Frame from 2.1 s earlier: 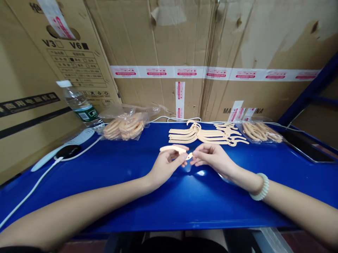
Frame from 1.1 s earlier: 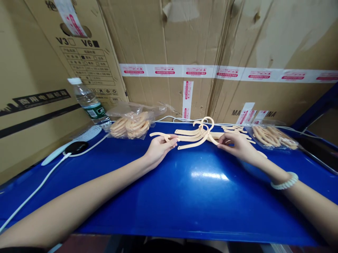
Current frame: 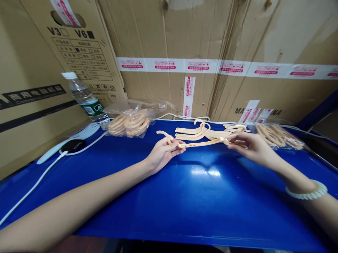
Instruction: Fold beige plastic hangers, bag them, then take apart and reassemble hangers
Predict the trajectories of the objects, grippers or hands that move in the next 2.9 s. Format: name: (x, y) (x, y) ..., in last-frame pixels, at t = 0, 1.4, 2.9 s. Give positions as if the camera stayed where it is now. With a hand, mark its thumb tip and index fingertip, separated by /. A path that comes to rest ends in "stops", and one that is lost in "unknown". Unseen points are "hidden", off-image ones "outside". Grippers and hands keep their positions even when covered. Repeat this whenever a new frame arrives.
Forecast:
beige plastic hanger body: (220, 140) (216, 134) (208, 147)
curved beige hanger end piece: (168, 137) (161, 139) (164, 152)
left hand: (182, 141)/(176, 144) (179, 139)/(173, 143) (199, 188)/(203, 168)
right hand: (227, 146)/(227, 143) (226, 147)/(222, 140) (230, 155)/(231, 151)

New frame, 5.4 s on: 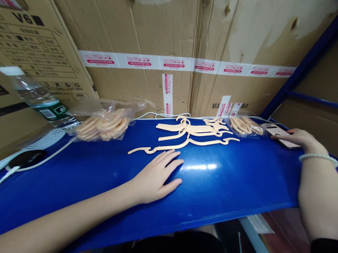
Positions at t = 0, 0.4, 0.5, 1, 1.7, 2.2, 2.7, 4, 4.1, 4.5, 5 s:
curved beige hanger end piece: hidden hidden hidden hidden hidden hidden hidden hidden (216, 120) (215, 112) (162, 149)
black smartphone: (281, 136) (282, 132) (282, 130) (285, 126) (284, 127) (280, 135) stops
right hand: (273, 134)/(283, 137) (273, 131)/(288, 128) (274, 130)/(293, 125) (275, 129)/(297, 121) (277, 130)/(295, 121) (271, 134)/(282, 134) (275, 117)/(282, 115) unknown

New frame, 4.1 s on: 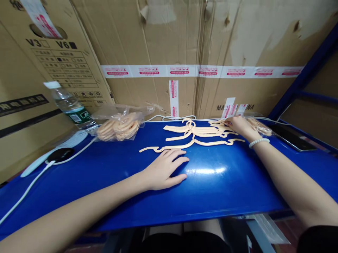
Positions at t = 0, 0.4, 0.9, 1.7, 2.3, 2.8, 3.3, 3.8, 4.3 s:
beige plastic hanger body: (191, 133) (191, 133) (191, 133) (192, 132) (200, 125) (197, 128) stops
curved beige hanger end piece: (221, 122) (219, 115) (169, 148) (156, 134) (146, 132) (150, 133) (149, 134) stops
left hand: (186, 176)/(189, 162) (185, 175)/(189, 162) (185, 154)/(184, 155) (170, 140)/(167, 140) (161, 134)/(156, 136) (162, 136)/(156, 138) (164, 139)/(156, 140) (162, 140)/(158, 141) (163, 142)/(157, 142)
right hand: (227, 124)/(225, 124) (227, 114)/(223, 113) (181, 156)/(180, 152) (207, 135)/(206, 135) (207, 131)/(207, 127) (207, 133)/(208, 130) (206, 134)/(206, 133) (208, 132)/(207, 130) (208, 132)/(205, 130)

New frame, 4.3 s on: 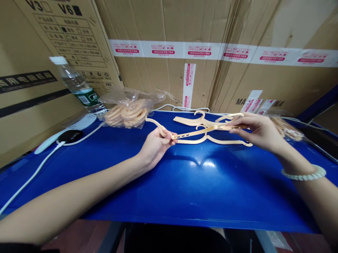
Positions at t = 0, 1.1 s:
beige plastic hanger body: (215, 126) (207, 129)
curved beige hanger end piece: (161, 128) (159, 150)
left hand: (175, 136)/(168, 135) (198, 182)/(207, 176)
right hand: (230, 130)/(226, 128) (228, 143)/(231, 142)

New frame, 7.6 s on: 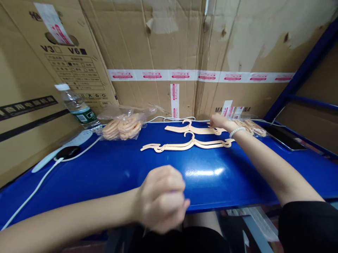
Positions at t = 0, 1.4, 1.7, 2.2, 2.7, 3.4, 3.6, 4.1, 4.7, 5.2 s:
beige plastic hanger body: (190, 129) (190, 129) (189, 128) (191, 124) (200, 130) (200, 141) (201, 143) (200, 143) (197, 144) (197, 129)
curved beige hanger end piece: hidden (189, 148) (170, 139) (153, 127) (145, 140) (149, 141) (148, 141) (150, 141) (144, 142) (143, 142)
left hand: (187, 195)/(187, 194) (182, 151)/(181, 151) (173, 143)/(171, 149) (163, 134)/(160, 138) (161, 139)/(158, 142) (163, 144)/(159, 149) (162, 145)/(157, 149) (163, 144)/(160, 149) (162, 144)/(154, 148) (159, 140)/(158, 142)
right hand: (208, 127)/(210, 125) (195, 131)/(192, 128) (204, 131)/(202, 132) (202, 128)/(205, 129) (210, 139)/(209, 139) (209, 144)/(207, 143) (210, 144)/(207, 143) (209, 144)/(205, 144) (207, 147)/(202, 147) (206, 142)/(204, 139)

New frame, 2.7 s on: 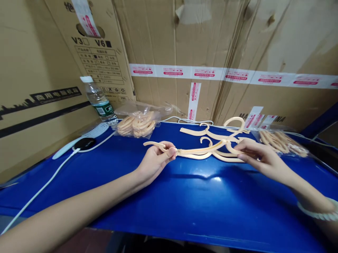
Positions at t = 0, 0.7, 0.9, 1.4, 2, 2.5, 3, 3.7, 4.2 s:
beige plastic hanger body: (225, 141) (225, 156) (225, 159) (224, 159) (220, 159) (221, 140) (208, 153) (212, 157) (213, 155)
curved beige hanger end piece: (160, 146) (165, 148) (164, 148) (165, 148) (159, 148) (158, 147) (157, 166) (165, 158) (168, 155)
left hand: (179, 148)/(173, 150) (181, 155)/(175, 159) (180, 156)/(173, 159) (180, 154)/(176, 159) (178, 153)/(169, 157) (176, 149)/(173, 149) (193, 209)/(202, 186) (190, 198)/(198, 177) (189, 196)/(197, 173)
right hand: (238, 155)/(235, 154) (236, 160)/(232, 159) (237, 161)/(233, 159) (236, 161)/(230, 160) (232, 165)/(227, 163) (233, 158)/(230, 154) (225, 165)/(224, 165) (232, 165)/(231, 166) (231, 161)/(225, 152)

